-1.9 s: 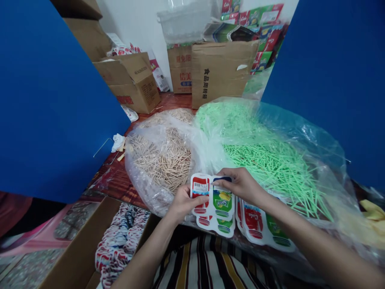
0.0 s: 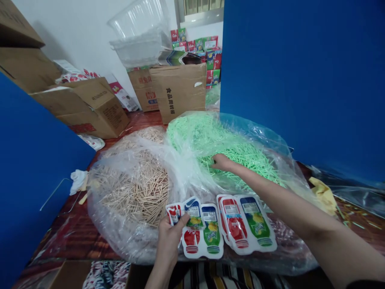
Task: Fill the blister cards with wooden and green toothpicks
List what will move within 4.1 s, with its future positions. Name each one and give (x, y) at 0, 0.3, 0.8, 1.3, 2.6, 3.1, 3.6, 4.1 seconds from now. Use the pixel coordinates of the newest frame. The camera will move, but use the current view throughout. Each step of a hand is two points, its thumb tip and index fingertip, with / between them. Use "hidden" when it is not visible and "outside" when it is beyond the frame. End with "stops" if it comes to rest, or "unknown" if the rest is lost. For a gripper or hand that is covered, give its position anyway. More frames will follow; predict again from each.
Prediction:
bunch of green toothpicks: hidden hidden hidden hidden (213, 168) (217, 166) (198, 186) (191, 193)
right hand: (209, 164)/(210, 162) (214, 165)/(213, 165) (207, 170)/(208, 170) (209, 165)/(211, 167) (209, 172)/(210, 171) (213, 160)/(212, 165) (195, 188)/(190, 191) (190, 194)/(185, 183)

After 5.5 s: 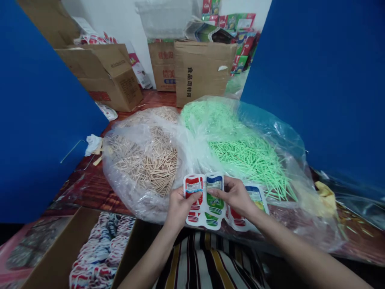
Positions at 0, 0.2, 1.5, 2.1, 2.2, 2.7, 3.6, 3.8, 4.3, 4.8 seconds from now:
red and green soda-print toothpick pack: (204, 193) (219, 200) (242, 210) stops
red and green soda-print toothpick pack: (203, 218) (203, 218) (198, 199) (194, 195) (193, 195) (173, 211) (164, 210) (164, 210) (165, 206) (162, 202)
left hand: (201, 193)/(198, 190) (217, 201)/(214, 196) (186, 192)/(188, 193) (189, 186)/(191, 191) (191, 185)/(190, 191) (164, 201)/(166, 208) (157, 201)/(158, 206) (157, 200)/(158, 205) (158, 197)/(159, 201) (156, 193)/(157, 197)
right hand: (210, 193)/(209, 186) (230, 197)/(228, 183) (209, 183)/(203, 175) (198, 181)/(197, 184) (195, 180)/(197, 185) (159, 172)/(165, 176) (161, 170)/(163, 170) (156, 171)/(162, 171) (159, 157)/(163, 164) (158, 155)/(161, 159)

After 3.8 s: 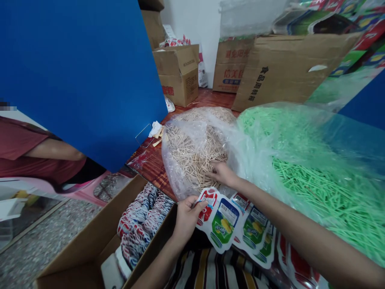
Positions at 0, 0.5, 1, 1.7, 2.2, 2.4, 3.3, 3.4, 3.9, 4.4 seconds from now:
red and green soda-print toothpick pack: (216, 217) (217, 213) (215, 208) (218, 204) (221, 200) (221, 200) (225, 201) (228, 201) (234, 204) (238, 206)
bunch of wooden toothpicks: hidden (219, 164) (219, 163) (219, 168) (214, 173) hidden hidden hidden hidden hidden
left hand: (206, 202)/(206, 206) (208, 200)/(207, 203) (207, 195)/(206, 198) (210, 191)/(209, 194) (212, 189)/(210, 190) (212, 190)/(211, 189) (215, 187)/(213, 191) (217, 187)/(215, 192) (235, 203)/(230, 197) (239, 206)/(234, 199)
right hand: (206, 171)/(211, 173) (213, 159)/(214, 166) (215, 157)/(215, 161) (215, 168)/(206, 171) (217, 169)/(206, 168) (219, 191)/(206, 172) (227, 195)/(218, 181) (228, 192)/(222, 182) (234, 190)/(226, 175) (238, 193)/(230, 175)

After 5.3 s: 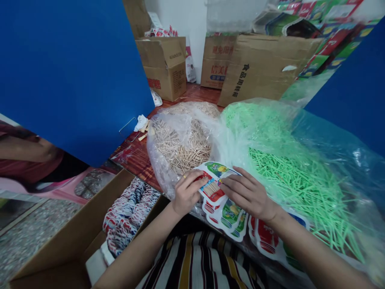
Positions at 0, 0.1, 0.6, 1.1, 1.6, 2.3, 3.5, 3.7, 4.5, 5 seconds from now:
red and green soda-print toothpick pack: (215, 181) (215, 181) (216, 192) (214, 190) (219, 194) (242, 204) (248, 199) (251, 199) (240, 195) (228, 188)
left hand: (199, 185)/(211, 180) (199, 186)/(211, 182) (205, 192)/(215, 189) (214, 192)/(215, 190) (228, 196)/(225, 189) (249, 199)/(243, 196) (258, 194)/(249, 191) (263, 195)/(251, 190) (250, 190)/(242, 185) (237, 184)/(231, 182)
right hand: (230, 192)/(221, 189) (230, 193)/(220, 189) (228, 196)/(217, 192) (220, 189)/(221, 195) (226, 187)/(231, 196) (257, 192)/(255, 198) (255, 168)/(254, 164) (252, 169)/(251, 164) (257, 165)/(256, 162) (258, 172)/(256, 165)

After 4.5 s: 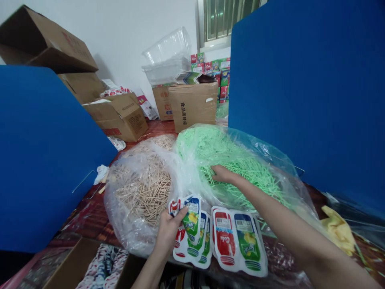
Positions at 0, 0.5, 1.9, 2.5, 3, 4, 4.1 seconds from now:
red and green soda-print toothpick pack: (184, 217) (173, 212) (166, 212) (172, 211) (175, 210) stops
bunch of green toothpicks: hidden hidden (212, 175) (214, 172) (212, 170) (191, 183) (190, 182)
left hand: (189, 209)/(188, 205) (181, 206)/(181, 206) (175, 205)/(176, 205) (180, 205)/(180, 203) (183, 203)/(184, 201) (188, 201)/(189, 199) (188, 201)/(189, 199)
right hand: (209, 178)/(210, 175) (212, 184)/(211, 177) (208, 174)/(210, 179) (211, 169)/(213, 174) (210, 166)/(210, 170) (185, 185)/(184, 186) (186, 184)/(185, 182)

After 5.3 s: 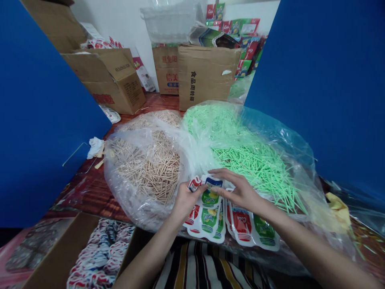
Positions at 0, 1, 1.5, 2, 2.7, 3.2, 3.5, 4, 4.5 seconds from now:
red and green soda-print toothpick pack: (203, 193) (227, 200) (247, 214) (248, 218) stops
red and green soda-print toothpick pack: (202, 218) (202, 218) (202, 218) (202, 213) (206, 218) (166, 238) (159, 224) (160, 221) (151, 216)
left hand: (209, 185)/(206, 187) (227, 199)/(225, 196) (192, 199)/(186, 200) (189, 196)/(190, 204) (191, 196)/(194, 203) (157, 217)/(159, 221) (160, 209)/(163, 216) (166, 206)/(168, 215) (159, 201)/(163, 205)
right hand: (215, 192)/(210, 181) (242, 201)/(239, 177) (253, 203)/(255, 190) (203, 193)/(200, 185) (195, 186)/(199, 192) (175, 179)/(172, 177) (170, 174)/(169, 175) (169, 175)/(167, 172) (163, 172)/(169, 172)

